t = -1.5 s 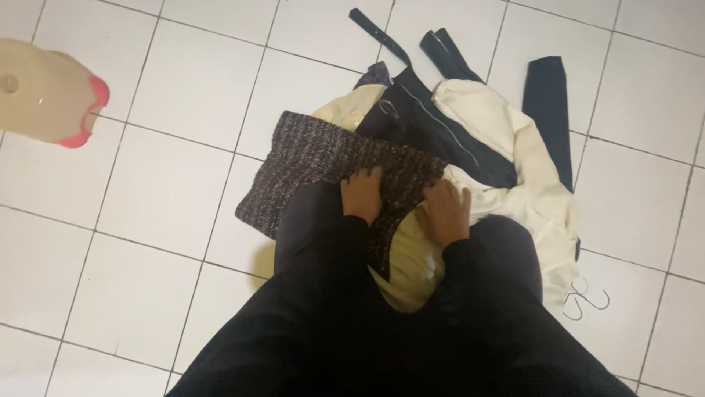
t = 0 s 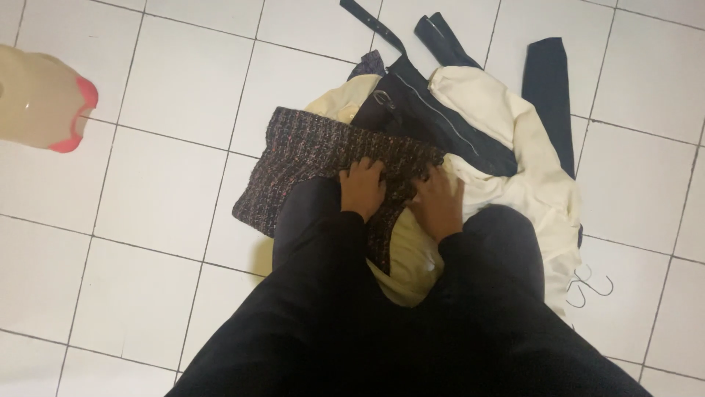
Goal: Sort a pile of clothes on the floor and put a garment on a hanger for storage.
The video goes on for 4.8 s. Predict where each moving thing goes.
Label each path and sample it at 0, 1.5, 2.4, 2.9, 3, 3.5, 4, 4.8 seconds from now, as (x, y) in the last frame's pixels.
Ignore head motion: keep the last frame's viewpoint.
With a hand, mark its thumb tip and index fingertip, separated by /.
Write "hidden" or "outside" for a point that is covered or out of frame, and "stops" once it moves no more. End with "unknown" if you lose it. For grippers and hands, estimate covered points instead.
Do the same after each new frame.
left hand: (381, 181)/(379, 170) (373, 170)/(370, 162) (377, 185)/(377, 164) (383, 191)/(389, 158) (381, 190)/(390, 159) (365, 174)/(363, 150) (385, 185)/(391, 166) (388, 173)/(389, 139)
right hand: (406, 205)/(413, 181) (412, 189)/(422, 166) (405, 194)/(419, 167) (415, 184)/(432, 157) (410, 190)/(424, 162) (399, 211)/(401, 180) (428, 192)/(443, 164) (407, 198)/(415, 165)

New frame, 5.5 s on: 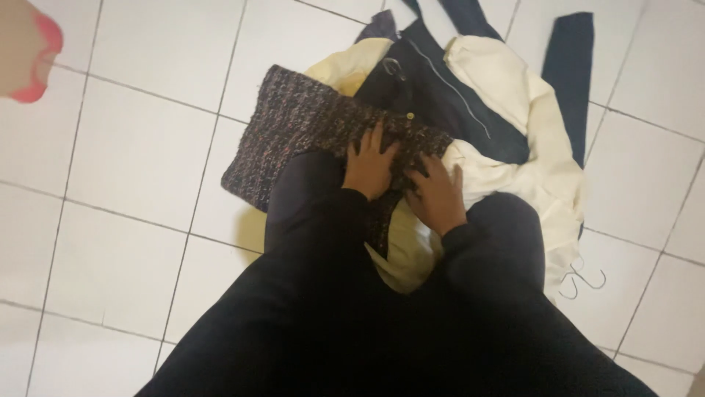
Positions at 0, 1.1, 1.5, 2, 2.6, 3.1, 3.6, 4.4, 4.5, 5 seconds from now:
left hand: (386, 168)/(394, 137) (396, 169)/(408, 138) (395, 167)/(405, 141) (396, 169)/(399, 141) (387, 158)/(396, 133) (396, 156)/(403, 124) (389, 148)/(390, 127) (388, 165)/(398, 145) (386, 161)/(396, 145) (381, 159)/(385, 152)
right hand: (407, 197)/(404, 170) (422, 171)/(441, 139) (402, 183)/(410, 152) (401, 189)/(407, 158) (413, 171)/(430, 141) (396, 183)/(402, 154) (393, 198)/(397, 166) (420, 172)/(438, 145) (426, 173)/(440, 145) (397, 189)/(401, 171)

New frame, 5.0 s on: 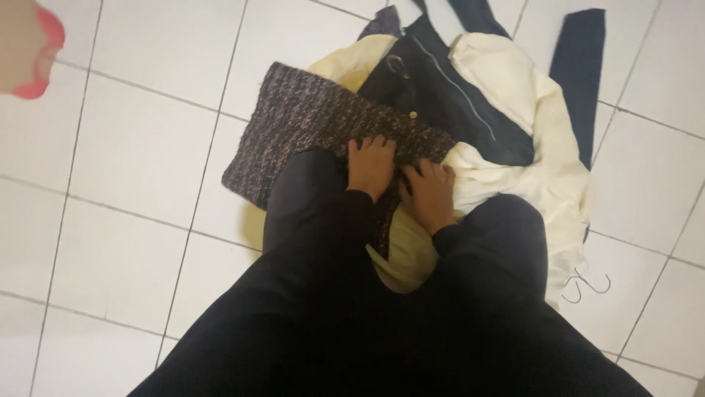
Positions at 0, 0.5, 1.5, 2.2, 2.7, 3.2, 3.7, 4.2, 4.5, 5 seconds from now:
brown tweed knit garment: (324, 124) (323, 124) (338, 125) (326, 124) stops
left hand: (386, 156)/(390, 149) (390, 159)/(403, 134) (387, 160)/(394, 143) (391, 159)/(396, 147) (391, 158)/(399, 132) (392, 157)/(399, 130) (391, 157)/(399, 136) (384, 157)/(391, 136) (384, 155)/(393, 142) (386, 153)/(388, 134)
right hand: (402, 187)/(406, 169) (410, 184)/(418, 166) (432, 170)/(446, 150) (408, 191)/(411, 176) (404, 190)/(409, 155) (398, 187)/(408, 151) (403, 189)/(400, 165) (408, 175)/(423, 145) (424, 171)/(449, 142) (398, 199)/(405, 154)

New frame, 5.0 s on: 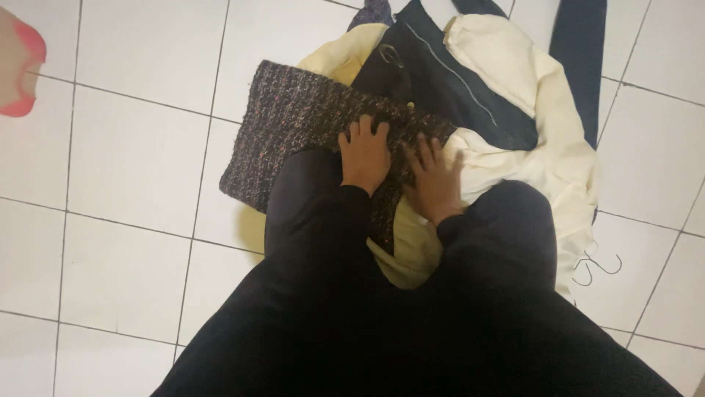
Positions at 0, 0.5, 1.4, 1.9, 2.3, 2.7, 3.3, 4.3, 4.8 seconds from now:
left hand: (382, 145)/(382, 126) (376, 145)/(383, 125) (383, 145)/(384, 123) (371, 146)/(374, 119) (375, 146)/(375, 119) (375, 148)/(378, 119) (374, 146)/(377, 131) (390, 159)/(389, 156) (383, 156)/(386, 156)
right hand: (398, 191)/(402, 145) (395, 177)/(400, 145) (397, 174)/(409, 142) (408, 171)/(422, 134) (388, 192)/(389, 154) (396, 184)/(405, 141) (398, 173)/(417, 135) (402, 174)/(409, 158) (402, 167)/(410, 162)

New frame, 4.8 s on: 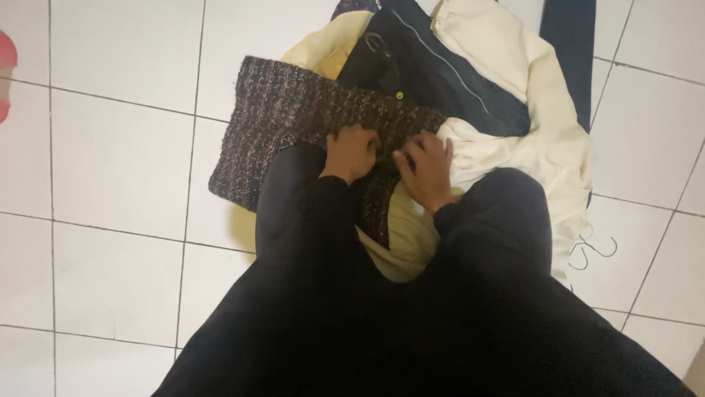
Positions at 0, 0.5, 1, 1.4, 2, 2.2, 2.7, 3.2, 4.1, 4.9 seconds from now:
left hand: (374, 149)/(377, 148) (363, 141)/(362, 108) (362, 143)/(364, 112) (370, 140)/(366, 112) (371, 138)/(364, 109) (366, 139)/(367, 114) (378, 151)/(372, 146) (367, 140)/(371, 118) stops
right hand: (394, 160)/(401, 154) (381, 164)/(391, 127) (379, 172)/(390, 134) (384, 166)/(394, 132) (374, 182)/(377, 148) (381, 168)/(391, 132) (400, 157)/(415, 128) (380, 177)/(388, 162) (399, 156)/(415, 117) (382, 183)/(377, 165)

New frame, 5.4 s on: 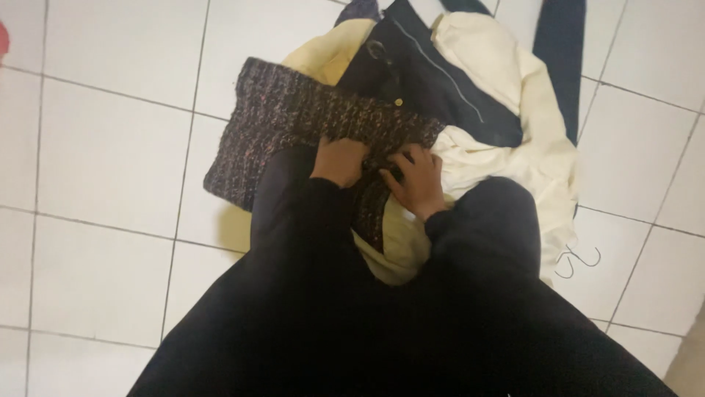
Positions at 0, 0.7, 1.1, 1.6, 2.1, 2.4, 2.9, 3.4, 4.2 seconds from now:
brown tweed knit garment: (305, 117) (309, 119) (316, 130) (335, 112) (330, 135) (318, 139) (310, 129) (308, 129) (314, 129)
left hand: (357, 170)/(364, 160) (385, 146)/(392, 106) (390, 179)/(383, 160) (396, 141)/(398, 121) (370, 173)/(368, 152) (361, 185)/(365, 172) (364, 175)/(362, 173) (371, 174)/(376, 160) (373, 163)/(374, 160)
right hand: (388, 175)/(394, 162) (422, 157)/(431, 140) (448, 138)/(457, 124) (431, 145)/(431, 138) (396, 214)/(392, 177) (403, 218)/(403, 188) (397, 187)/(397, 160) (404, 180)/(412, 172) (397, 181)/(403, 144)

